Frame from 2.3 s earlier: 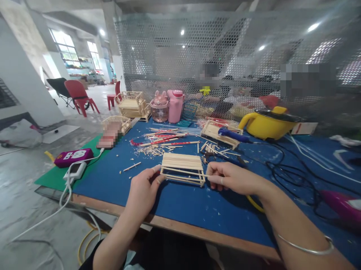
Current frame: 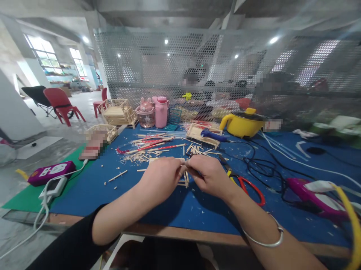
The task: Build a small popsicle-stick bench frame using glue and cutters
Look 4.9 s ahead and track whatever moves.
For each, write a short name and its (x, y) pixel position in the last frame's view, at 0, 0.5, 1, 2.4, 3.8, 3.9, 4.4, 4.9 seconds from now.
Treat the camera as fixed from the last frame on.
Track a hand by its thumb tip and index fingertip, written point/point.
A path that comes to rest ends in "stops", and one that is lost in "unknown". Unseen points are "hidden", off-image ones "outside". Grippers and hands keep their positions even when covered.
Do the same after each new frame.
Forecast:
thin wooden stick: (142, 170) (182, 153) (175, 139) (176, 138) (173, 144) (173, 145) (173, 147) (181, 156)
dark-handled cutters: (203, 157) (203, 157) (206, 144) (192, 154) (191, 157) (191, 158) (203, 150) (203, 152)
left hand: (184, 166)/(184, 170) (174, 154)/(172, 164) (167, 144)/(170, 145) (173, 143)/(171, 155) (178, 148)/(167, 136) (177, 148)/(174, 147) (177, 152)/(174, 158) (175, 161)/(181, 154)
right hand: (189, 167)/(190, 175) (198, 153)/(201, 146) (207, 147)/(209, 152) (198, 168)/(182, 148) (197, 169)/(185, 159) (196, 169)/(184, 158) (209, 160)/(204, 148) (187, 158)/(189, 158)

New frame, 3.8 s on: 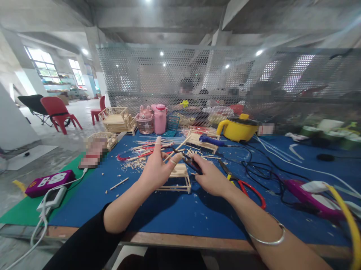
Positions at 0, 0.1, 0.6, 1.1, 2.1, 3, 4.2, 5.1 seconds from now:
thin wooden stick: (175, 151) (175, 151) (176, 153) (183, 162) (168, 179) stops
dark-handled cutters: (192, 163) (193, 163) (203, 155) (204, 158) (204, 167) stops
left hand: (180, 154)/(169, 143) (180, 154)/(176, 154) (180, 158)/(176, 164) (177, 167)/(183, 160) (152, 186)/(153, 179) (152, 186)/(152, 178) (152, 187)/(154, 181) (152, 186)/(154, 180)
right hand: (199, 174)/(187, 165) (198, 175)/(186, 164) (210, 166)/(204, 154) (189, 163)/(190, 164) (186, 177)/(189, 180) (184, 177)/(189, 182) (189, 179)/(185, 177) (188, 178)/(183, 175)

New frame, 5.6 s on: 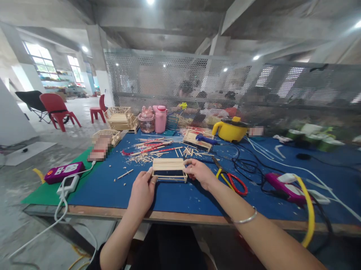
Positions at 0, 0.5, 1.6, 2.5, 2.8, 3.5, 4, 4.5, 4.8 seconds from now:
dark-handled cutters: (200, 160) (200, 160) (200, 160) (200, 160) (200, 160) (193, 164) (195, 167) stops
left hand: (154, 175)/(156, 171) (157, 175)/(146, 158) (157, 174)/(148, 159) (156, 174)/(154, 172) (169, 179)/(163, 162) (179, 187)/(172, 167) (178, 186)/(171, 167) (178, 186)/(171, 167) (173, 174)/(171, 170)
right hand: (184, 171)/(183, 165) (185, 170)/(185, 164) (183, 170)/(189, 174) (183, 170)/(190, 173) (181, 170)/(189, 174) (193, 159)/(196, 156) (215, 142)/(212, 144) unknown

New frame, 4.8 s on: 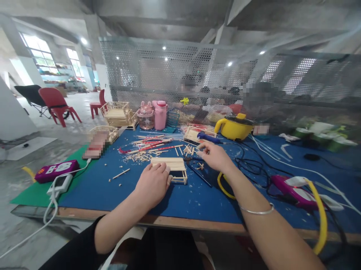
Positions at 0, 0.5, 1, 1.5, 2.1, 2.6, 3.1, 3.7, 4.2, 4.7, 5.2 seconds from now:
thin wooden stick: (174, 169) (172, 156) (170, 143) (159, 146) (160, 150) stops
blue hot glue gun: (209, 138) (206, 138) (210, 143) (207, 167) (205, 168) (205, 168) (205, 167) (184, 167) (166, 168) (165, 167) (206, 144)
left hand: (171, 176)/(170, 170) (165, 170)/(165, 174) (161, 151)/(161, 155) (157, 153)/(155, 155) (158, 158)/(156, 158) stops
right hand: (199, 153)/(197, 150) (203, 142)/(203, 136) (206, 151)/(205, 150) (207, 176)/(206, 172) (207, 176)/(204, 171) (207, 176)/(203, 169) (206, 175)/(203, 168) (185, 175)/(184, 168) (168, 174)/(166, 165) (168, 173)/(165, 164) (204, 150)/(204, 148)

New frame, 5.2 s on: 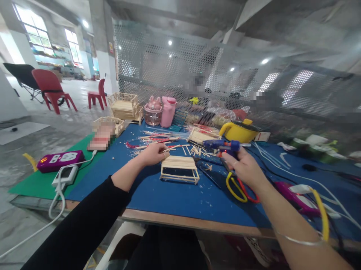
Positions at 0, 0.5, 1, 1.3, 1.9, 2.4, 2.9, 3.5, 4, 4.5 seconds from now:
thin wooden stick: (171, 148) (172, 144) (191, 170) (183, 168) (179, 168) stops
blue hot glue gun: (223, 146) (209, 138) (213, 141) stops
left hand: (169, 154)/(166, 156) (168, 145)/(167, 151) (183, 169)/(188, 168) (171, 169)/(177, 157) (158, 179)/(162, 166) (160, 179)/(161, 167) (160, 180)/(161, 167) (161, 180)/(161, 168) stops
right hand: (221, 152)/(219, 150) (207, 140)/(210, 135) (203, 174)/(201, 174) (203, 174)/(202, 178) (199, 171)/(198, 174) (205, 172)/(203, 169) (200, 170)/(200, 174) (199, 170)/(199, 174) (208, 164)/(201, 168) (204, 173)/(198, 175)

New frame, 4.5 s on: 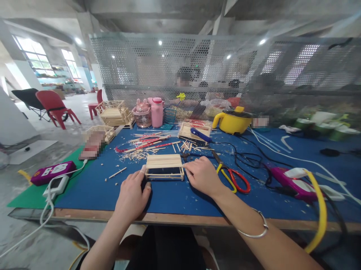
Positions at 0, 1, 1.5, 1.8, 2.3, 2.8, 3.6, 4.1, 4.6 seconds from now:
pair of wooden chopsticks: hidden hidden hidden hidden (160, 144) (161, 146) (152, 130) (152, 161) (161, 171)
red and clear chopstick wrapper: hidden hidden hidden hidden (162, 144) (162, 145) (154, 131) (154, 167) (165, 244)
left hand: (146, 182)/(146, 167) (159, 181)/(151, 157) (186, 187)/(171, 159) (176, 169)/(168, 151) (155, 148)/(155, 148) (150, 150)/(150, 151) (141, 129)/(142, 127) (145, 137)/(157, 142) (160, 180)/(165, 202)
right hand: (187, 168)/(184, 170) (192, 164)/(187, 164) (193, 162)/(189, 161) (200, 158)/(197, 147) (195, 158)/(192, 154) (173, 145)/(171, 143) (166, 135)/(166, 139) (153, 184)/(154, 200) (170, 224)/(165, 251)

